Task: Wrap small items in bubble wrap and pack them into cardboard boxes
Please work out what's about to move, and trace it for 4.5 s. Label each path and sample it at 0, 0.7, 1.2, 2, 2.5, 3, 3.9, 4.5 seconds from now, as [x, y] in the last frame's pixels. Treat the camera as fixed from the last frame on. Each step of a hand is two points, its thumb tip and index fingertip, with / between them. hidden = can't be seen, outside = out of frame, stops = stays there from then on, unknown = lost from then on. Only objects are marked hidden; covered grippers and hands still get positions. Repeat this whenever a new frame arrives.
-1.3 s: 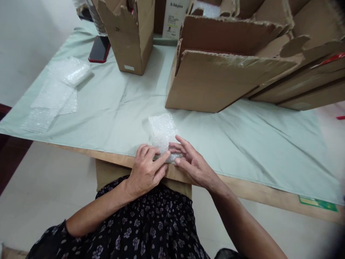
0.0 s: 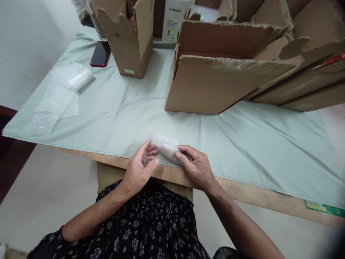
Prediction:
bubble wrap sheet: [166, 148] [204, 164] [338, 10] [238, 75] [234, 95] [237, 103] hidden hidden
cardboard box with red snack packets: [213, 70] [213, 70] [219, 74] [222, 65] [215, 92] [210, 104] [173, 77] [164, 59]
left hand: [158, 157]/[154, 139] [194, 154]/[206, 123] [190, 87]/[202, 86] [173, 90]/[172, 53] [174, 122]/[164, 99] [163, 131]/[155, 111] [159, 120]/[154, 97] [148, 101]/[150, 96]
right hand: [174, 152]/[170, 151] [210, 157]/[209, 158] outside [302, 69]/[301, 77] [222, 117]/[225, 121] [224, 129]/[232, 129] [176, 116]/[177, 105] [176, 104]/[172, 97]

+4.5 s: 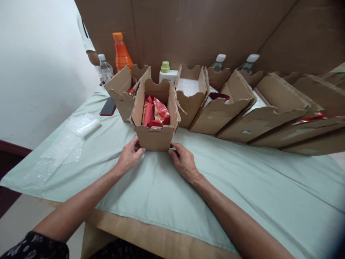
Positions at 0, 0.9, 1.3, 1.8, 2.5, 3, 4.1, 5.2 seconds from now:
cardboard box with red snack packets: [156, 119] [156, 97] [156, 89] stops
cardboard box with white label and snack packets: [125, 94] [125, 94] [125, 94] [125, 94] [111, 106] [166, 150] hidden [191, 138]
left hand: [144, 148]/[146, 142] [159, 137]/[160, 125] [165, 146]/[166, 136] [125, 149]/[129, 145] [106, 138]/[102, 128] [125, 162]/[130, 155] [104, 169]/[110, 162] outside
right hand: [170, 150]/[167, 143] [171, 153]/[166, 153] [170, 152]/[165, 153] [155, 135]/[151, 125] [126, 117]/[125, 120] [205, 175]/[211, 148] unknown

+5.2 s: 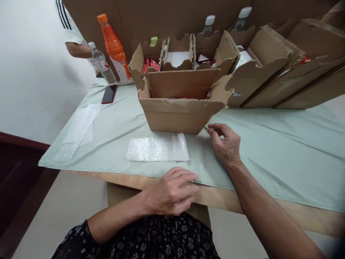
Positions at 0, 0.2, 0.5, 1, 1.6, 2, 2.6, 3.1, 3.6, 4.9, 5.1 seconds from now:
bubble wrap sheet: [158, 148] [160, 148] [163, 148] [174, 148] [179, 152] [176, 149] [179, 145] [177, 171] [173, 173] [167, 170] [164, 165]
left hand: [191, 195]/[198, 188] [160, 163]/[164, 156] [153, 158]/[155, 151] [151, 159]/[152, 155] [163, 152]/[165, 136] [147, 147]/[150, 149] [129, 150]/[133, 151] [128, 190]/[136, 187] [135, 177]/[137, 175] [125, 163]/[129, 160] [120, 153]/[124, 154]
right hand: [208, 130]/[205, 128] [188, 144]/[184, 140] [181, 150]/[181, 146] [218, 146]/[215, 145] [230, 151]/[225, 155] [220, 143]/[215, 141] [231, 138]/[227, 137] [235, 177]/[223, 174] [215, 162]/[208, 159] [207, 179]/[203, 176] [209, 170]/[207, 170]

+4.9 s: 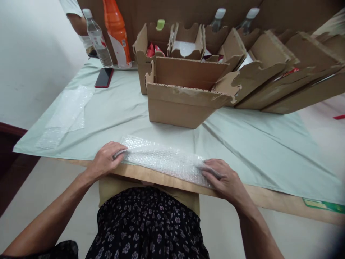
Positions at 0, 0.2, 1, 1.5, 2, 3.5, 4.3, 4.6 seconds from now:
bubble wrap sheet: [166, 160] [165, 156] [177, 154] [171, 147] [172, 147] [169, 144] [172, 145] [167, 148]
left hand: [124, 152]/[127, 150] [119, 141]/[122, 143] [121, 146]/[123, 145] [121, 149]/[130, 147] [153, 150]/[160, 147] [155, 163]/[157, 149] [144, 153]/[152, 150] [130, 154]/[136, 155]
right hand: [203, 170]/[199, 167] [207, 162]/[204, 162] [240, 170]/[238, 166] [221, 165]/[208, 157] [190, 152]/[182, 150] [194, 160]/[189, 155] [206, 157]/[199, 155] [216, 167]/[208, 165]

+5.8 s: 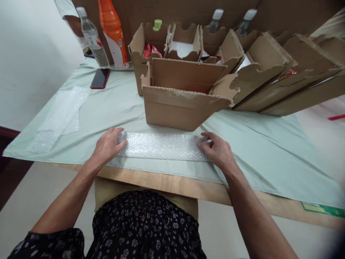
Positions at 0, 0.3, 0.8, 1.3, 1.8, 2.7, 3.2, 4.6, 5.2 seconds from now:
bubble wrap sheet: [163, 146] [163, 146] [163, 147] [163, 152] [162, 155] [160, 153] [139, 148] [135, 129] [134, 129]
left hand: [124, 140]/[123, 130] [124, 138]/[124, 131] [123, 137]/[124, 136] [123, 137]/[124, 134] [123, 137]/[123, 137] [128, 118]/[136, 114] [134, 105]/[142, 102] [126, 143]/[121, 128] [126, 149]/[120, 133]
right hand: [200, 142]/[200, 135] [200, 141]/[200, 139] [200, 142]/[200, 143] [203, 149]/[202, 149] [203, 155]/[202, 154] [193, 170]/[192, 173] [153, 182]/[153, 181] [147, 147]/[152, 133] [146, 139]/[146, 124]

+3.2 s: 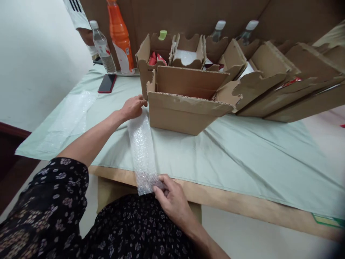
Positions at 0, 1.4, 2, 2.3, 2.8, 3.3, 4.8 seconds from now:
bubble wrap sheet: [143, 151] [139, 132] [139, 132] [139, 132] [138, 140] [137, 145] [148, 154]
left hand: [139, 109]/[146, 106] [130, 146]/[126, 131] [130, 151]/[125, 135] [133, 158]/[136, 150] [130, 154]/[133, 150] [131, 156]/[134, 152] [143, 160]/[146, 147]
right hand: [156, 185]/[156, 184] [151, 150]/[155, 136] [149, 142]/[149, 128] [149, 156]/[144, 144] [149, 153]/[147, 149] [146, 155]/[143, 149] [149, 161]/[149, 146]

